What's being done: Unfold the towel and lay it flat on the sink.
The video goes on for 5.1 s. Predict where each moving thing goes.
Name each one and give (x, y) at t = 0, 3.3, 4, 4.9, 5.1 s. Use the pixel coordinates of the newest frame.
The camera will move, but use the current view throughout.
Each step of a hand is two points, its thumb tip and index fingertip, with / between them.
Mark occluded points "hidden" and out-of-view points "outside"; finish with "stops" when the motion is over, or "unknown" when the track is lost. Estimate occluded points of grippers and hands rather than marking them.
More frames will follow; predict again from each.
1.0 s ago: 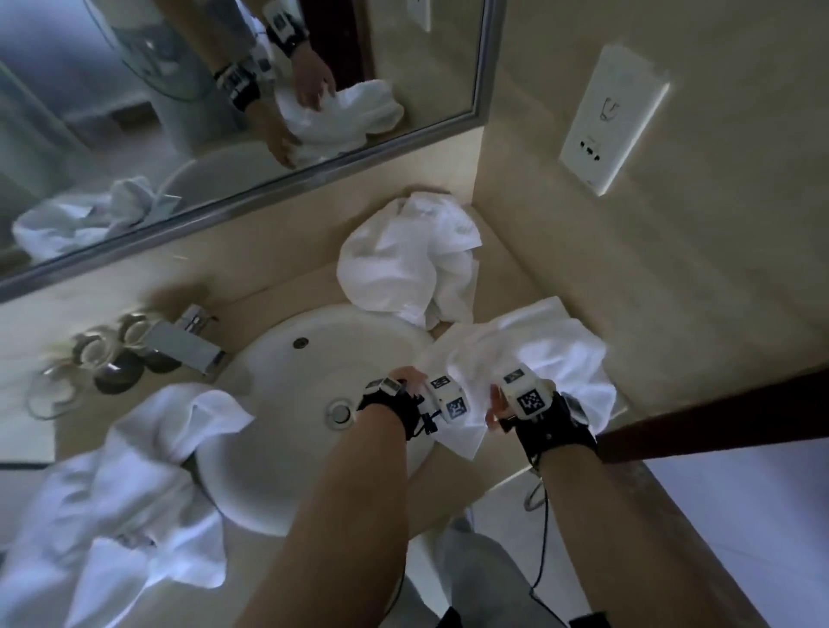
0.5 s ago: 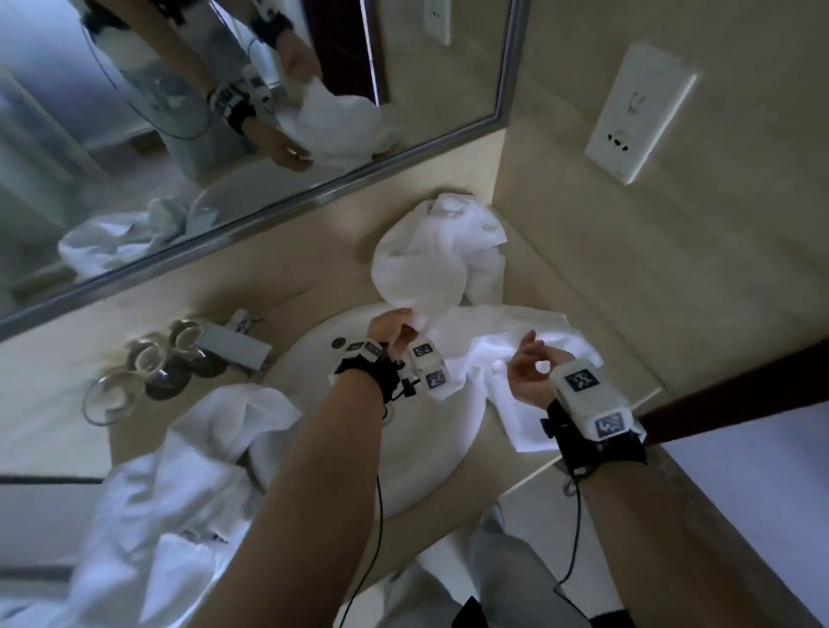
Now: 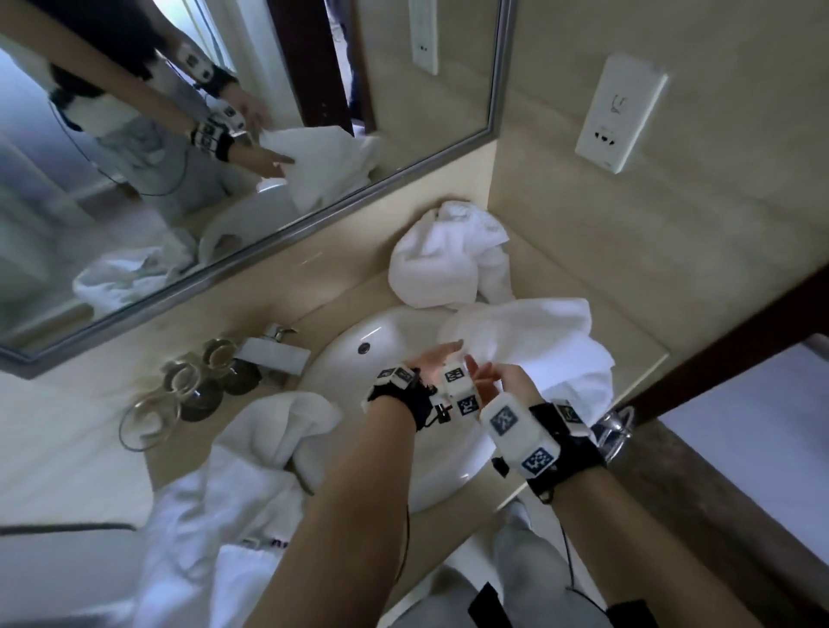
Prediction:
white towel with flower logo: (534, 347) hidden (479, 425) (467, 423) (473, 420)

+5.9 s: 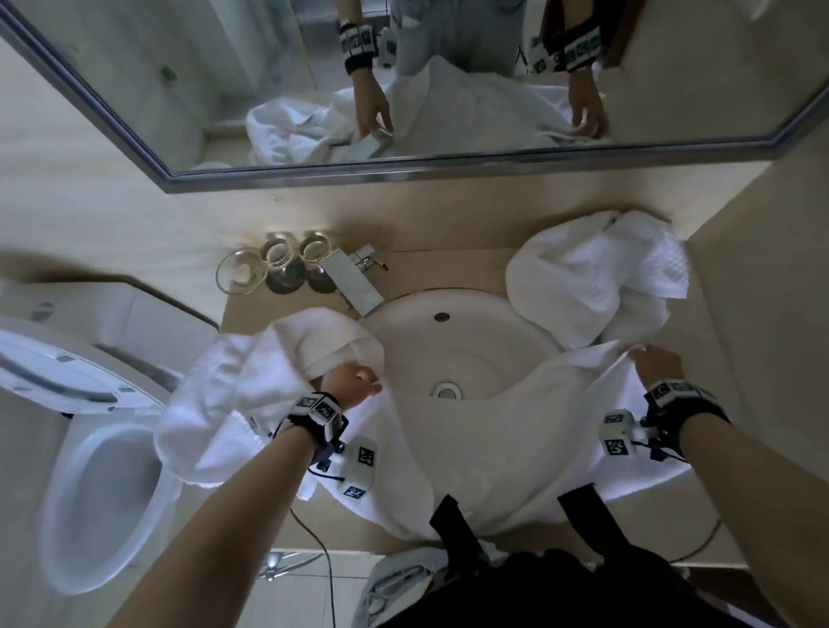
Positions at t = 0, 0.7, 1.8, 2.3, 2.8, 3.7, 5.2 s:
white towel with flower logo: (492, 451) (501, 449) (473, 383) (462, 368) (469, 452) (448, 447) (479, 471)
left hand: (379, 387)/(377, 388) (377, 383)/(376, 386) (277, 335)/(279, 338) (230, 329)/(236, 330) (222, 391)/(227, 391) (276, 437)/(272, 430) (278, 479)/(262, 485)
right hand: (631, 353)/(627, 357) (630, 362)/(632, 364) (669, 340)/(668, 354) (700, 343)/(712, 347) (720, 390)/(729, 382) (650, 445)/(669, 457) (704, 499)/(729, 495)

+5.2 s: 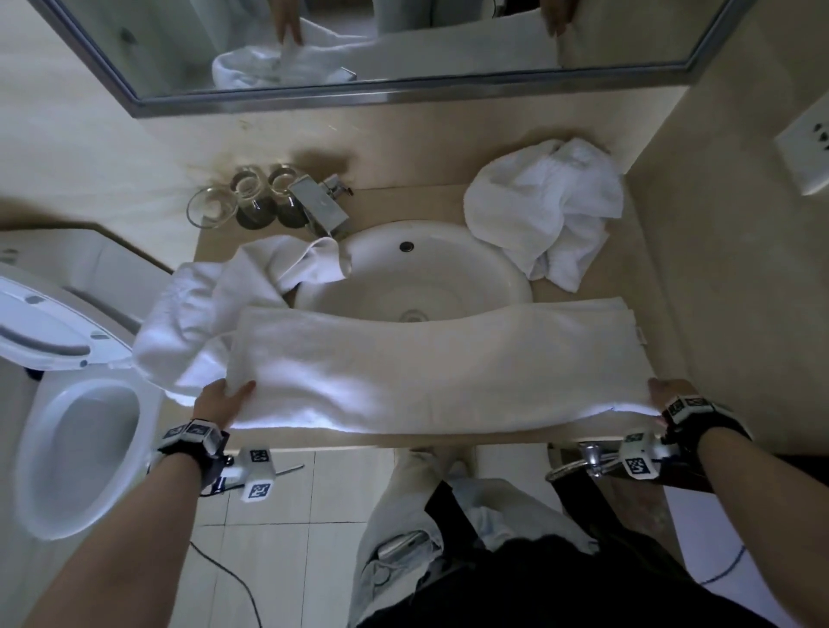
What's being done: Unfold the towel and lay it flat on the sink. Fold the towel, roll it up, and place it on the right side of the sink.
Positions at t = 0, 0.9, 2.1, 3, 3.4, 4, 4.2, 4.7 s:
white towel with flower logo: (440, 373) (437, 375) (438, 381) (441, 374) (435, 372) (451, 360) (481, 352) (487, 349)
left hand: (254, 385)/(239, 394) (235, 398)/(227, 404) (260, 374)/(234, 377) (250, 339)/(240, 344) (249, 336)/(243, 345) (272, 349)/(256, 353) (312, 382)/(304, 374) (336, 431)/(319, 424)
right hand: (635, 388)/(657, 386) (644, 411)/(647, 396) (626, 350)/(638, 349) (630, 302)/(636, 305) (601, 306)/(627, 310) (638, 291)/(647, 277) (661, 215)/(672, 199) (596, 260)/(631, 244)

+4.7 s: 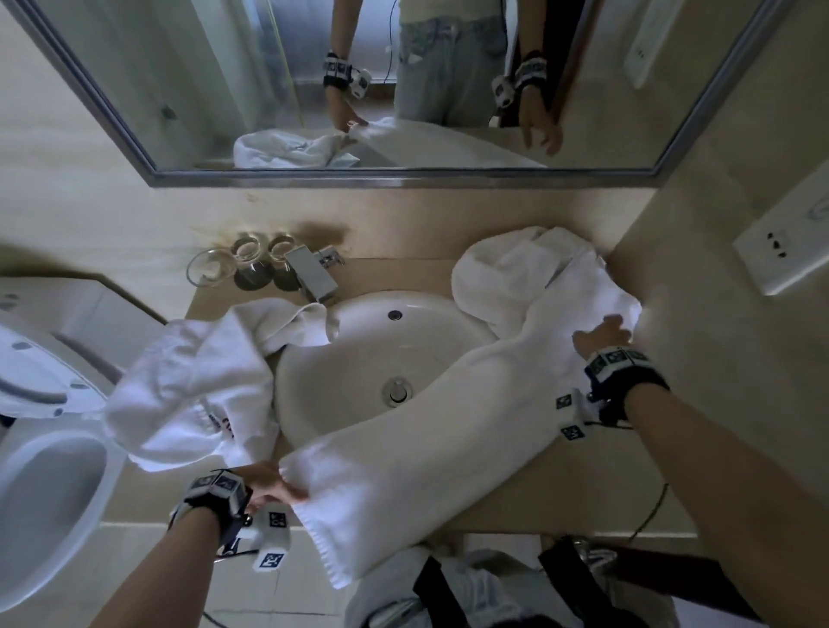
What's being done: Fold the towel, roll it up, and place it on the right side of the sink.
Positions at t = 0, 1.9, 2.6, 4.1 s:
white towel with flower logo: (469, 425) (458, 454) (479, 451) (485, 454)
left hand: (303, 508)/(287, 498) (327, 479)/(329, 487) (387, 465)/(375, 467) (329, 489)/(355, 495)
right hand: (576, 342)/(610, 327) (421, 596)/(408, 605) (442, 590)/(438, 590) (443, 608)/(445, 606)

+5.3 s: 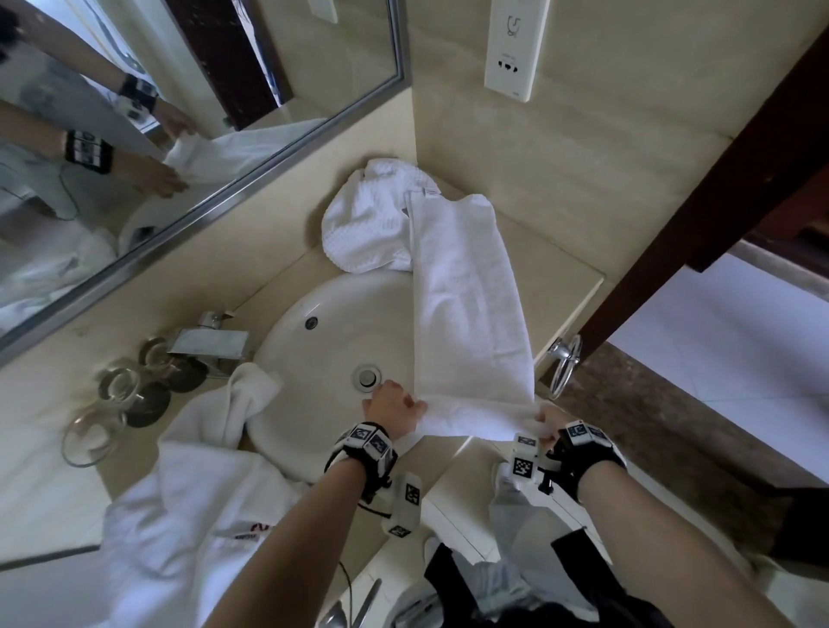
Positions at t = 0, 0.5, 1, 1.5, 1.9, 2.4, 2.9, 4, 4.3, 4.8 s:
white towel with flower logo: (469, 321) (468, 316) (467, 313) (468, 307) (468, 302) (465, 293) (465, 283) (476, 277) (497, 270) (498, 279)
left hand: (424, 404)/(412, 416) (440, 420)/(443, 423) (445, 402)/(444, 398) (441, 378)/(420, 388) (459, 392)/(457, 386) (462, 363)/(460, 362) (467, 348)/(464, 353) (464, 354)/(467, 333) (502, 346)/(500, 332) (507, 339)/(496, 329)
right hand: (536, 415)/(541, 416) (540, 409)/(539, 423) (527, 421)/(530, 398) (516, 392)/(524, 390) (516, 375)/(527, 372) (532, 337)/(541, 347) (504, 374)/(492, 344) (502, 343)/(497, 329) (536, 327)/(524, 311) (536, 320)/(537, 322)

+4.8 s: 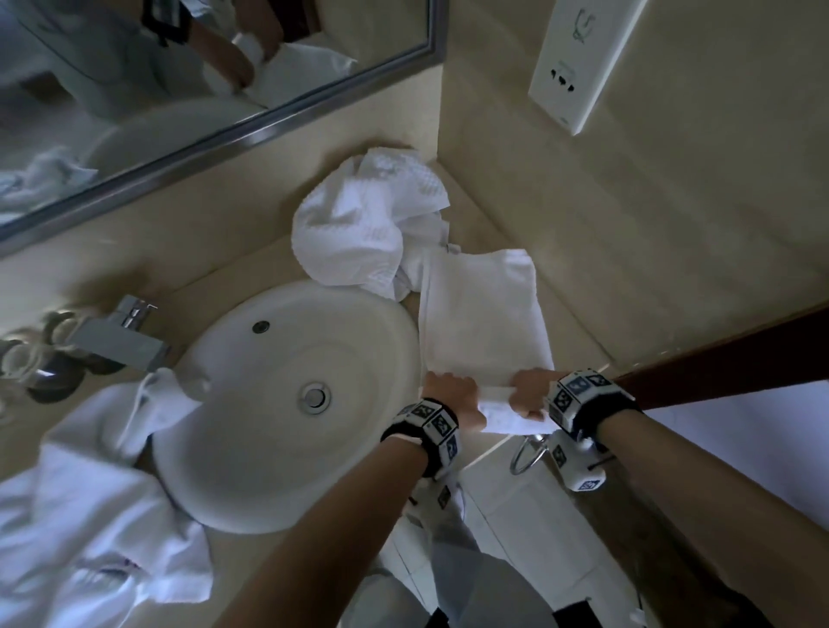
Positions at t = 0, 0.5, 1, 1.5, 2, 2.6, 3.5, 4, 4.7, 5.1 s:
white towel with flower logo: (483, 337) (488, 358) (485, 356) (491, 367) (486, 367) (479, 353) (482, 331) (480, 324) (504, 348) (502, 344)
left hand: (472, 415)/(465, 396) (474, 441)/(462, 407) (470, 445)/(458, 407) (458, 465)/(457, 421) (451, 464)/(453, 423) (450, 438)/(440, 402) (461, 393)/(463, 373) (454, 388)/(461, 361) (485, 435)/(463, 382) (503, 425)/(484, 364)
right hand: (513, 400)/(515, 399) (520, 297)/(548, 284) (514, 280)/(530, 271) (434, 278)/(450, 283) (432, 263)/(436, 277) (515, 478)/(498, 410) (511, 447)/(494, 387) (501, 390)/(491, 354) (571, 400)/(543, 356) (569, 390)/(536, 352)

